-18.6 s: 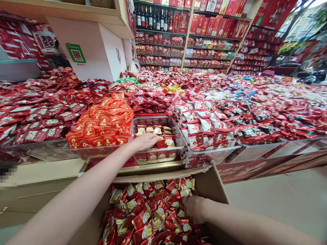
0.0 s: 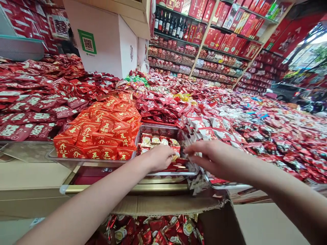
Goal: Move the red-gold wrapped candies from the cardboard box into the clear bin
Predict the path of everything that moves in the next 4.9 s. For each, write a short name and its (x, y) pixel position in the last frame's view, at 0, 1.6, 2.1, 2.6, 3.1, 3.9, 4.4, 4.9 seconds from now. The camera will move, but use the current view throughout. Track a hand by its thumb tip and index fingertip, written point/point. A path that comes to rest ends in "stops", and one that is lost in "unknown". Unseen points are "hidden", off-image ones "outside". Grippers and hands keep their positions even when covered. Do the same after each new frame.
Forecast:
red-gold wrapped candy: hidden hidden hidden hidden hidden outside (163, 226) (164, 135)
left hand: (175, 158)/(176, 161) (179, 160)/(178, 157) (179, 156)/(178, 154) (184, 166)/(182, 163) (184, 169)/(180, 171) outside/(170, 210) (167, 235)/(163, 197) (155, 235)/(163, 207)

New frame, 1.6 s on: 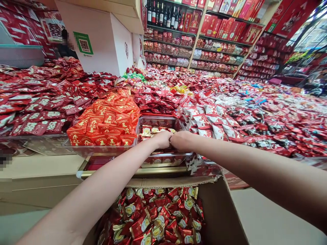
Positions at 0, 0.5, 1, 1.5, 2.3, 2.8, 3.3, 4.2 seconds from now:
red-gold wrapped candy: hidden hidden hidden hidden (166, 204) (160, 191) (160, 122) (146, 140)
left hand: (176, 145)/(175, 143) (175, 141)/(174, 140) (180, 149)/(179, 147) (179, 151)/(177, 154) (163, 214)/(166, 178) (164, 195)/(161, 172) (155, 198)/(161, 178) (159, 218)/(170, 205)

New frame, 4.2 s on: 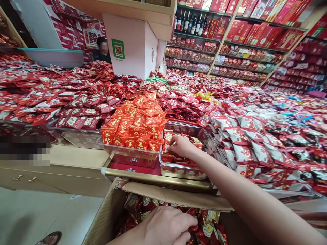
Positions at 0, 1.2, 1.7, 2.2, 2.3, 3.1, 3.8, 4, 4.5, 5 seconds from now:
red-gold wrapped candy: hidden hidden hidden hidden hidden hidden (207, 234) (201, 229) (194, 230) (186, 218)
left hand: (186, 239)/(197, 225) (186, 244)/(187, 235) unknown
right hand: (169, 149)/(171, 146) (168, 150)/(165, 143) (181, 149)/(175, 150) (181, 151)/(177, 153) (183, 151)/(179, 153) (172, 239)/(165, 237) (208, 210)/(211, 218) (204, 209)/(206, 216) (203, 224)/(196, 213) (199, 221)/(203, 223)

